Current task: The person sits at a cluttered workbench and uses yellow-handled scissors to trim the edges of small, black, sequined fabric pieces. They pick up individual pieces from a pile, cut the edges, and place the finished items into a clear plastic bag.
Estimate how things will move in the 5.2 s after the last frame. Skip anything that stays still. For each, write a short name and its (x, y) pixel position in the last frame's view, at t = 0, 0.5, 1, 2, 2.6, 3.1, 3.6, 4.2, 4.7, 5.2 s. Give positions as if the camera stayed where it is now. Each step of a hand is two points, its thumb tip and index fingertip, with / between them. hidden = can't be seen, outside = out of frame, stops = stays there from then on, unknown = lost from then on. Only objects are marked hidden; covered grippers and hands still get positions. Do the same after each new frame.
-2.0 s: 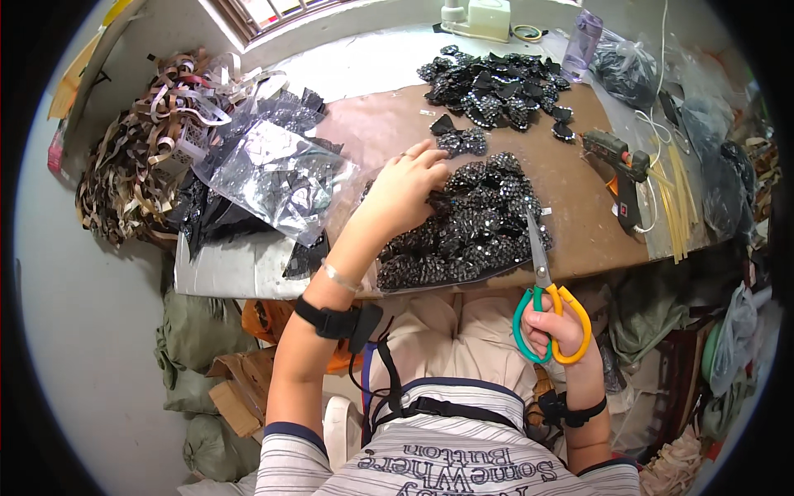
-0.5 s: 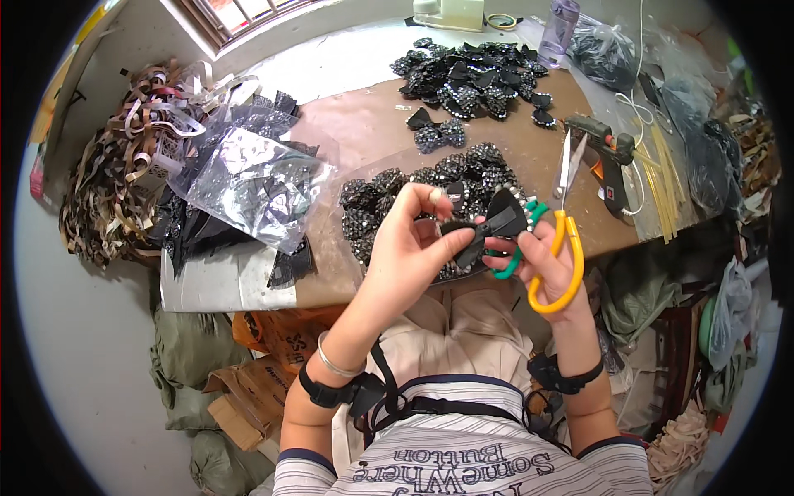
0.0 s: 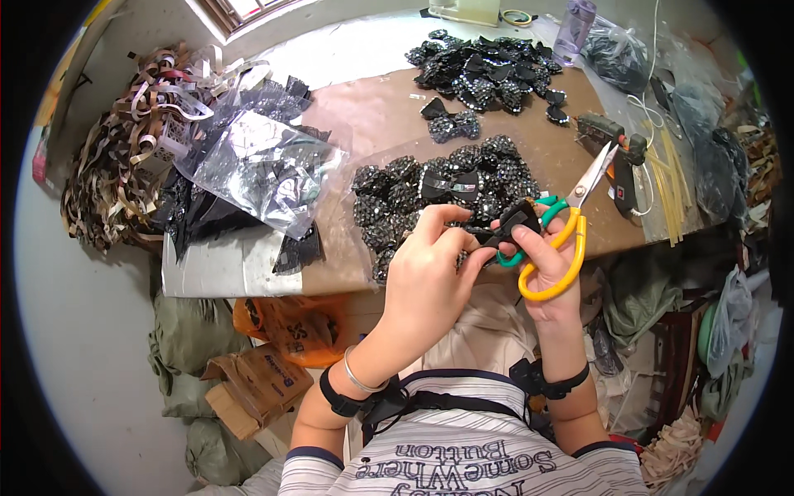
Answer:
yellow and green handled scissors: (571, 211) (561, 212) (558, 215) (520, 218) (517, 187) (530, 256) (538, 258) (529, 252) (539, 255) (532, 252)
black sequined bow: (496, 231) (482, 237) (444, 221) (470, 247) (473, 246) (439, 221) (447, 226) (439, 224) (454, 226) (453, 232)
left hand: (484, 256)/(468, 248) (459, 252)/(445, 246) (435, 241)/(420, 240) (464, 263)/(466, 231) (454, 253)/(462, 228) (424, 233)/(433, 208) (433, 240)/(433, 211) (426, 232)/(444, 220) (441, 236)/(449, 220) (437, 238)/(452, 226)
right hand: (517, 229)/(533, 202) (504, 233)/(526, 208) (519, 239)/(518, 236) (493, 239)/(505, 222) (489, 227)/(498, 226) (535, 275)/(549, 255) (548, 283)/(560, 260) (540, 268)/(554, 248) (547, 274)/(563, 252) (537, 271)/(554, 251)

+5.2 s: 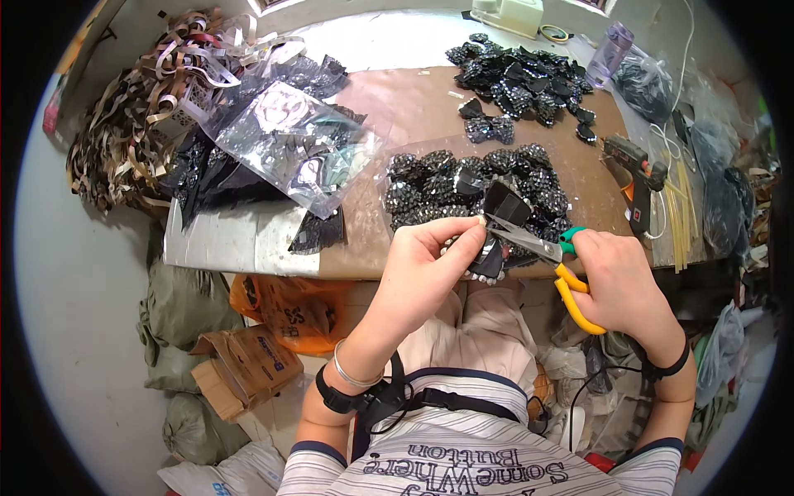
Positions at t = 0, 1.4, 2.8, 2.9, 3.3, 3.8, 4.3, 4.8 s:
yellow and green handled scissors: (561, 258) (559, 275) (565, 269) (563, 268) (595, 215) (592, 223) (599, 235) (588, 240)
black sequined bow: (471, 180) (471, 180) (488, 166) (492, 166) (542, 233) (537, 249) (540, 256) (548, 264)
left hand: (481, 232)/(493, 223) (461, 240)/(477, 211) (476, 180)/(472, 161) (480, 182)/(475, 165) (518, 232)/(515, 203) (507, 255)/(512, 234) (500, 257)/(510, 243) (505, 261)/(523, 245)
right hand: (563, 277)/(581, 259) (562, 313)/(567, 329) (557, 294)/(559, 305) (554, 294)/(557, 302) (573, 240)/(554, 226) (563, 238)/(537, 244) (568, 256)/(545, 239) (571, 263)/(545, 243)

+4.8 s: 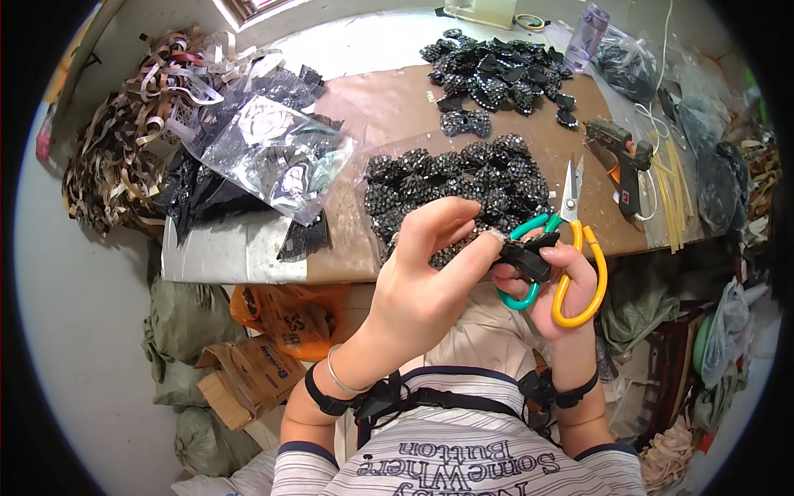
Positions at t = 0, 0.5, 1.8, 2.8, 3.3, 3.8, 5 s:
yellow and green handled scissors: (567, 226) (565, 238) (554, 251) (584, 248) (609, 223) (595, 88) (574, 210)
black sequined bow: hidden hidden (465, 226) (506, 267) (540, 241) hidden hidden
left hand: (478, 253)/(492, 236) (473, 248)/(477, 244) (460, 245)/(458, 231) (476, 274)/(470, 269) (392, 225)/(390, 228) (385, 173)/(404, 140) (487, 225)/(490, 218)
right hand: (551, 251)/(523, 232) (545, 259)/(521, 238) (534, 267)/(513, 265) (531, 278)/(534, 240) (558, 248)/(562, 217) (570, 63)/(560, 68) (531, 227)/(528, 207)

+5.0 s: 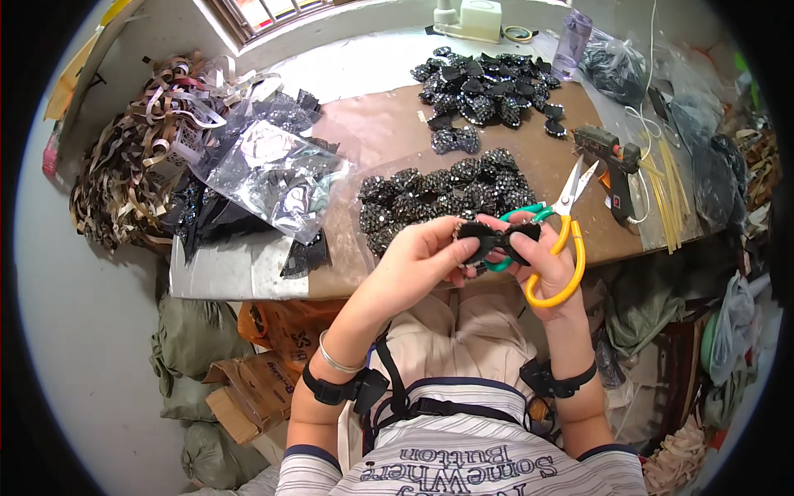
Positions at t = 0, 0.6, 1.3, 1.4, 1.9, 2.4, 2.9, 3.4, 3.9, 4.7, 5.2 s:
yellow and green handled scissors: (558, 218) (565, 225) (576, 204) (566, 150) (582, 129) (574, 210) (584, 238) (567, 242) (534, 281) (463, 245) (450, 243)
black sequined bow: (498, 241) (498, 256) (518, 234) (508, 173) (484, 124) (484, 124) (484, 124) (484, 124) hidden hidden hidden
black sequined bow: hidden hidden hidden hidden (459, 214) (511, 225) (510, 251) (492, 262) (440, 229) (367, 226) (349, 225)
left hand: (471, 238)/(475, 231) (476, 266)/(464, 248) (344, 196)/(346, 190) (270, 177)/(271, 159) (475, 223)/(465, 207) (491, 268)/(503, 239) (492, 273)/(476, 268) (474, 278)/(457, 283) (430, 251)/(417, 263) (359, 248)/(352, 262) (350, 247)/(343, 265)
right hand: (517, 238)/(514, 218) (509, 270)/(513, 229) (533, 235)/(538, 213) (526, 169)/(530, 155) (549, 127)/(546, 127) (532, 228)/(523, 204) (531, 251)/(540, 224) (517, 257)/(526, 233) (520, 298)/(530, 289) (475, 258)/(485, 244) (459, 265)/(471, 241)

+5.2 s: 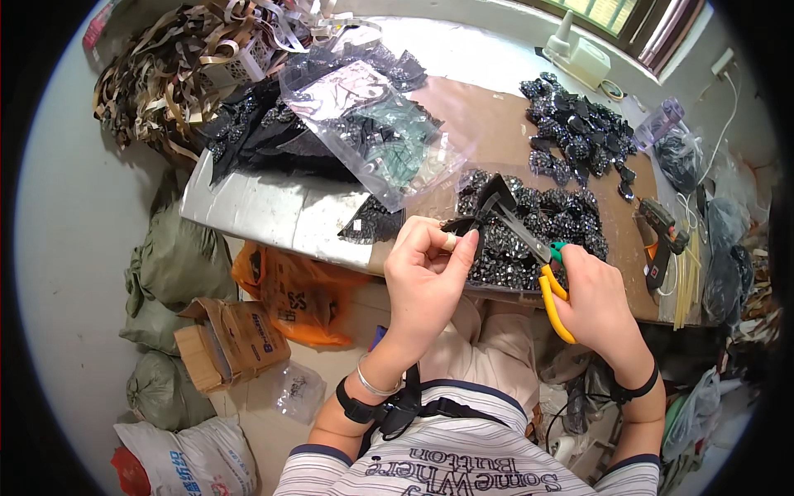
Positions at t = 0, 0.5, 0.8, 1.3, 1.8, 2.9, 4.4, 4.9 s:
yellow and green handled scissors: (547, 263) (541, 256) (508, 212) (464, 196) (475, 191) (595, 258) (615, 253) (613, 254)
black sequined bow: (479, 215) (474, 223) (428, 185) (385, 148) (402, 151) (499, 57) hidden hidden
left hand: (471, 236)/(455, 253) (458, 240)/(444, 252) (417, 197)/(404, 209) (368, 157)/(369, 164) (382, 163)/(388, 172) (500, 51)/(484, 60) (538, 264)/(544, 250) (530, 273)/(524, 267)
right hand: (548, 286)/(566, 268) (545, 273)/(561, 257) (512, 232)/(535, 217) (466, 227)/(488, 246) (482, 226)/(493, 245) (583, 279)/(583, 301) (579, 263)/(579, 240) (565, 272)/(572, 248)

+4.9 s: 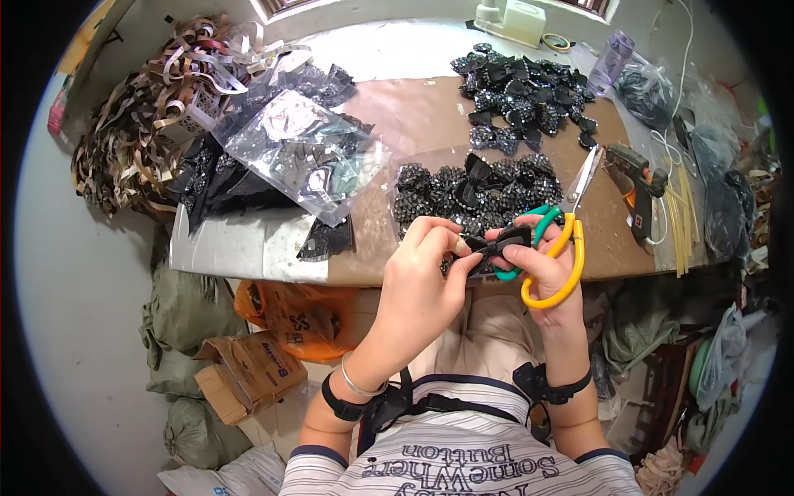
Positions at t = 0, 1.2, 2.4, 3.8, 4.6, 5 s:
yellow and green handled scissors: (566, 217) (569, 185) (558, 209) (428, 205) (384, 182) (371, 172)
black sequined bow: (473, 181) (496, 201) (480, 225) (337, 207) (307, 182) (294, 171)
left hand: (469, 258)/(459, 254) (470, 207)/(458, 192) (454, 245)/(445, 237) (334, 220)/(335, 200) (304, 191)/(308, 177) (291, 183)/(295, 167)
right hand: (511, 248)/(518, 220) (529, 206)/(523, 186) (522, 230)/(522, 225) (437, 225)/(456, 203) (391, 203)/(411, 187) (376, 200)/(401, 197)

